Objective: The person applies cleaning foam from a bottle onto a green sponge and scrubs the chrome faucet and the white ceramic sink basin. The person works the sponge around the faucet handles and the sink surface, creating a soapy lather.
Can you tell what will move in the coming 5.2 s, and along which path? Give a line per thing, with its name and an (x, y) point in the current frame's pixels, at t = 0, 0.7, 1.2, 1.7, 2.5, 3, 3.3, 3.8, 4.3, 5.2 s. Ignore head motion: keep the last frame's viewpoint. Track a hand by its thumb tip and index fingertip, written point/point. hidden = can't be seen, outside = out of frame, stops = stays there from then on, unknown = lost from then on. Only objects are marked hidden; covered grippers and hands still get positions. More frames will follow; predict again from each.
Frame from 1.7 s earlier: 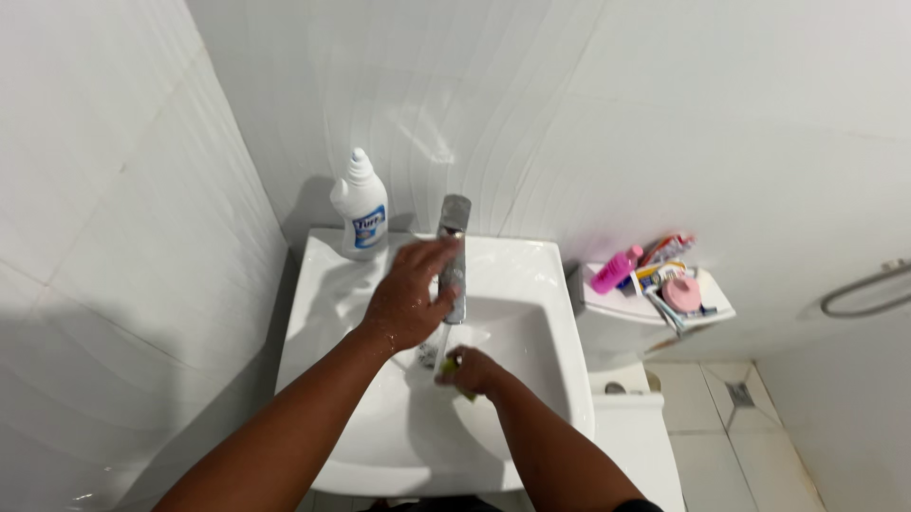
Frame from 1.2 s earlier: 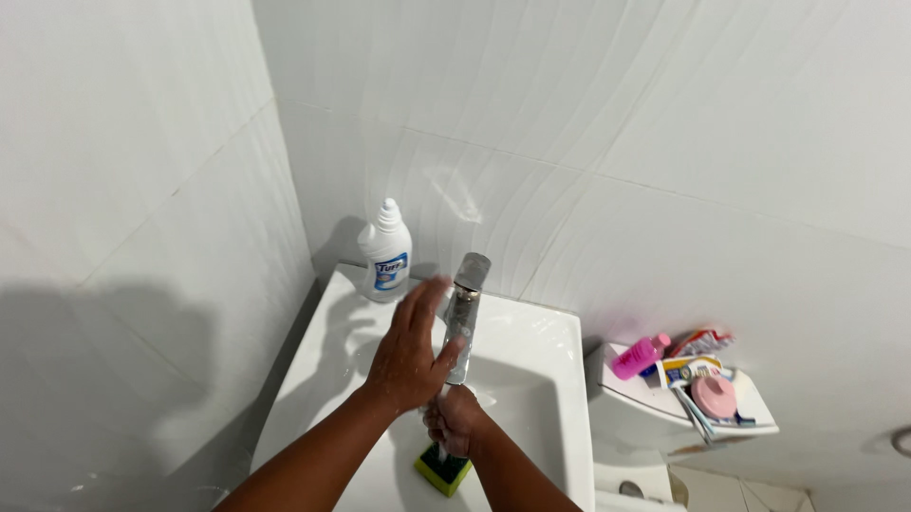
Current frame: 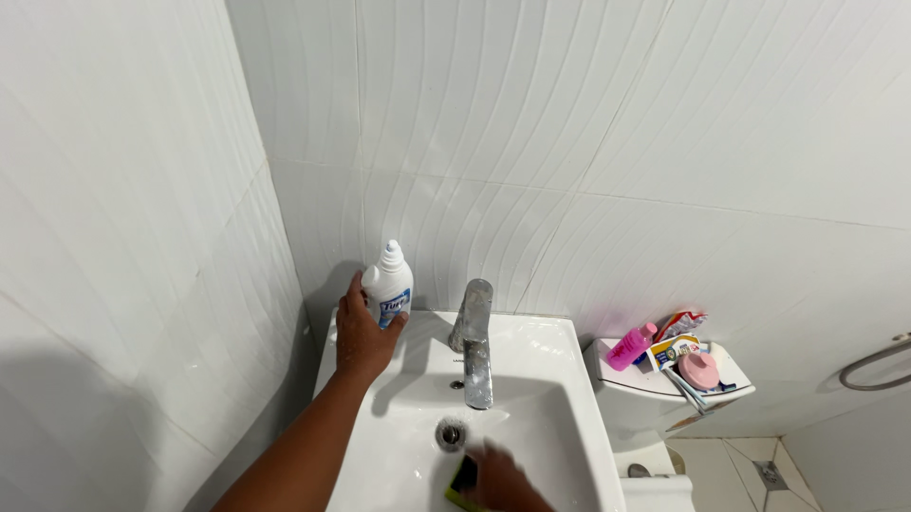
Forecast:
white cleaner bottle: (389, 287) (391, 299) (405, 380) (411, 386) (460, 439) (463, 427) (460, 430) (453, 429) (454, 429) (338, 350)
green sponge: (464, 485) (412, 348) (424, 426) (459, 420) (516, 447) (516, 446) (518, 443) (522, 442) (521, 431) (530, 346)
left hand: (405, 317)/(357, 273) (411, 322)/(374, 289) (414, 423)/(397, 343) (400, 430)/(398, 364) (440, 471)/(451, 412) (434, 442)/(459, 402) (433, 437)/(458, 410) (431, 441)/(450, 407) (431, 455)/(448, 408) (379, 368)/(322, 339)
right hand: (464, 487)/(471, 446) (398, 343)/(413, 325) (433, 377)/(406, 373) (490, 385)/(450, 389) (537, 410)/(506, 414) (542, 421)/(510, 427) (543, 421)/(510, 426) (545, 417)/(512, 425) (541, 404)/(506, 412) (556, 347)/(529, 330)

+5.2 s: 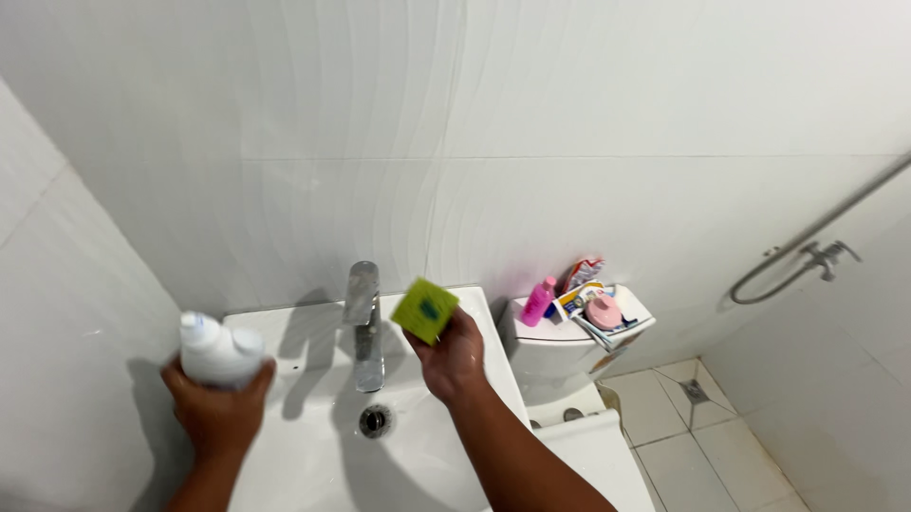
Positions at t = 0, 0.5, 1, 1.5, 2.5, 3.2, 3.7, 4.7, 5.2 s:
white cleaner bottle: (221, 356) (262, 277) (267, 284) (282, 285) stops
green sponge: (424, 310) (301, 299) (332, 296) (341, 271) (332, 320) (357, 261) (353, 268) (356, 276) (347, 293)
chrome faucet handle: (362, 292) (362, 292) (362, 292) (362, 292) (362, 292) (362, 292) (367, 299) (381, 280) (381, 280)
left hand: (275, 366)/(200, 347) (299, 298)/(245, 275) (291, 311)/(235, 284) (297, 276)/(344, 279) (286, 308)/(352, 287) (294, 307)/(362, 287) (343, 312)/(349, 297) (282, 314)/(312, 290) (285, 312)/(310, 292)
right hand: (458, 309)/(432, 298) (312, 313)/(298, 287) (353, 318)/(337, 295) (340, 290)/(337, 277) (355, 327)/(352, 315) (366, 266)/(367, 268) (358, 274)/(357, 275) (366, 284)/(361, 277) (362, 293)/(357, 286)

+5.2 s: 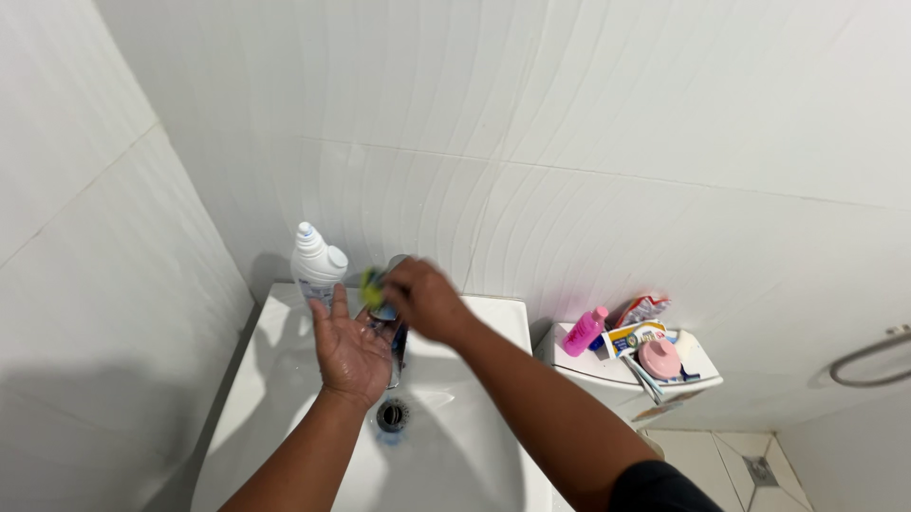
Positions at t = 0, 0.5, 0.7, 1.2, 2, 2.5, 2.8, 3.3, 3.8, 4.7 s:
green sponge: (374, 290) (388, 268) (365, 309) (383, 268) (391, 257) (380, 277) (390, 258) (403, 308) (379, 306) (361, 307)
left hand: (307, 299)/(341, 282) (309, 303)/(348, 289) (306, 300)/(351, 281) (304, 297)/(368, 286) (312, 311)/(333, 289) (370, 308)/(368, 293) (380, 312)/(375, 296) (377, 310)/(378, 302) (343, 286)/(343, 284) (343, 287)/(351, 280)
right hand: (389, 293)/(386, 285) (394, 276)/(390, 268) (386, 311)/(384, 303) (393, 279)/(392, 273) (395, 268)/(393, 261) (391, 283)/(389, 275) (399, 263)/(397, 250) (409, 327)/(404, 311) (394, 302)/(379, 306) (387, 299)/(368, 296)

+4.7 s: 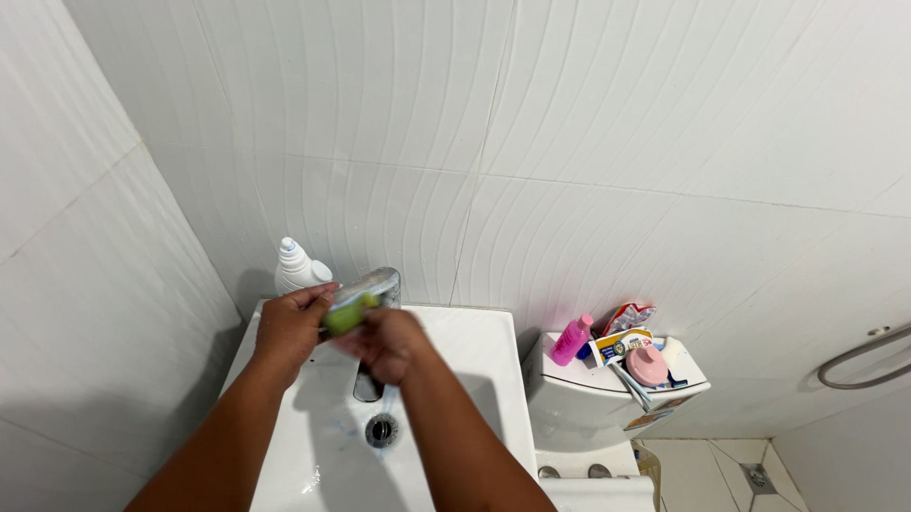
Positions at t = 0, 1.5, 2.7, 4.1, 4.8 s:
green sponge: (350, 314) (415, 272) (340, 328) (399, 287) (389, 294)
chrome faucet handle: (366, 287) (365, 290) (328, 298) (380, 275) (376, 274)
left hand: (330, 294)/(339, 287) (334, 295)/(340, 286) (299, 317)/(310, 312) (364, 290)/(370, 281) (371, 280)/(373, 279)
right hand: (376, 305)/(357, 303) (415, 294)/(414, 281) (313, 301)/(329, 311) (384, 308)/(392, 299) (379, 315)/(401, 300)

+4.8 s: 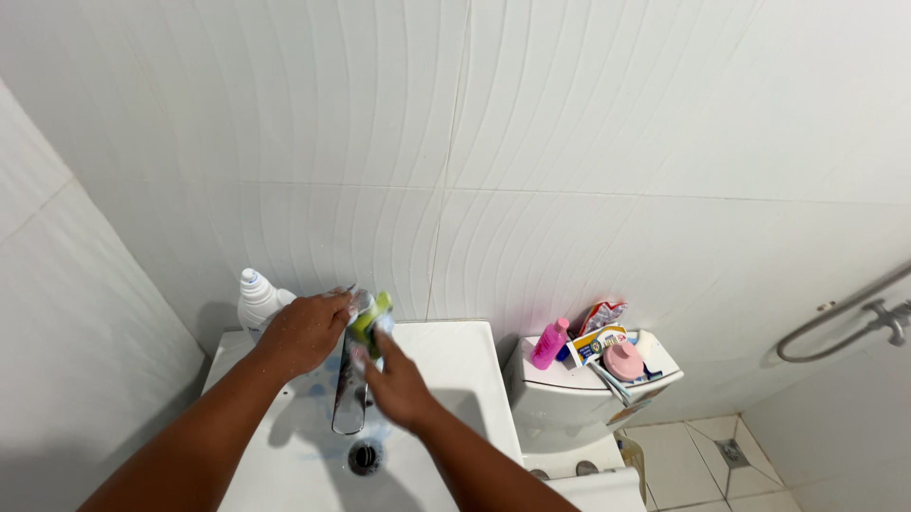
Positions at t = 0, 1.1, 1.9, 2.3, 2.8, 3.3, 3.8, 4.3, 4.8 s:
green sponge: (370, 320) (358, 286) (358, 345) (369, 344) (359, 373) (351, 392) (368, 350) (343, 405) (379, 381)
chrome faucet handle: (354, 302) (338, 313) stops
left hand: (349, 308)/(351, 305) (277, 293)/(330, 301) (358, 372)/(348, 352) (385, 405)/(367, 368) (355, 422)/(351, 411) (286, 405)/(329, 397) (269, 408)/(335, 392) (249, 407)/(326, 387) (334, 405)/(340, 391)
right hand: (361, 344)/(382, 323) (429, 320)/(401, 310) (435, 377)/(399, 393) (398, 383)/(385, 349) (377, 405)/(373, 378) (378, 398)/(373, 395) (379, 371)/(375, 369) (373, 409)/(373, 403) (386, 399)/(393, 393)

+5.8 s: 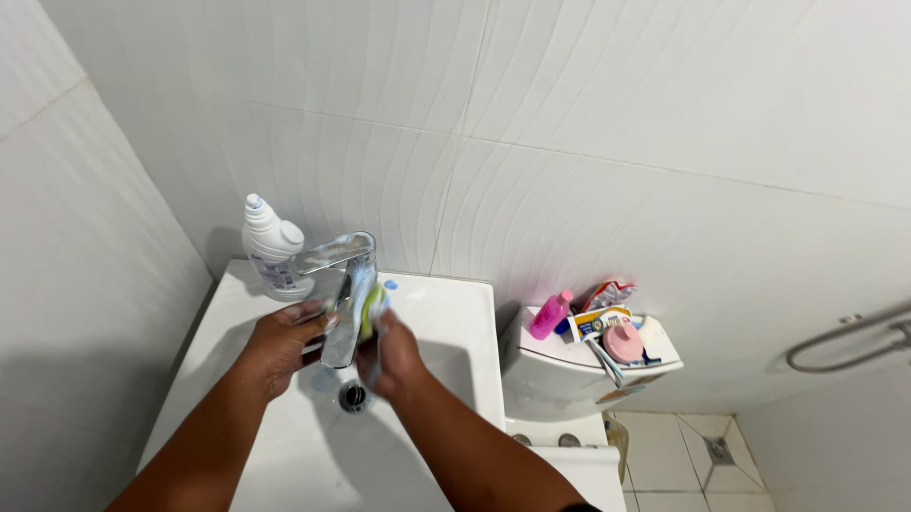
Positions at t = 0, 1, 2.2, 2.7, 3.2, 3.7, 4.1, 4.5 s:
green sponge: (372, 309) (342, 341) (339, 282) (351, 348) (353, 349) (333, 353) (333, 347) (333, 316)
left hand: (330, 316)/(328, 309) (316, 328)/(328, 331) (271, 319)/(286, 318) (329, 329)/(338, 325) (336, 323)/(343, 326) (335, 320)/(341, 327) (333, 320)/(340, 329) (326, 320)/(327, 312)
right hand: (379, 308)/(350, 300) (342, 351)/(341, 340) (333, 280)/(369, 286) (359, 350)/(350, 338) (350, 346)/(335, 338) (350, 343)/(323, 347) (337, 324)/(327, 360) (328, 337)/(334, 333)

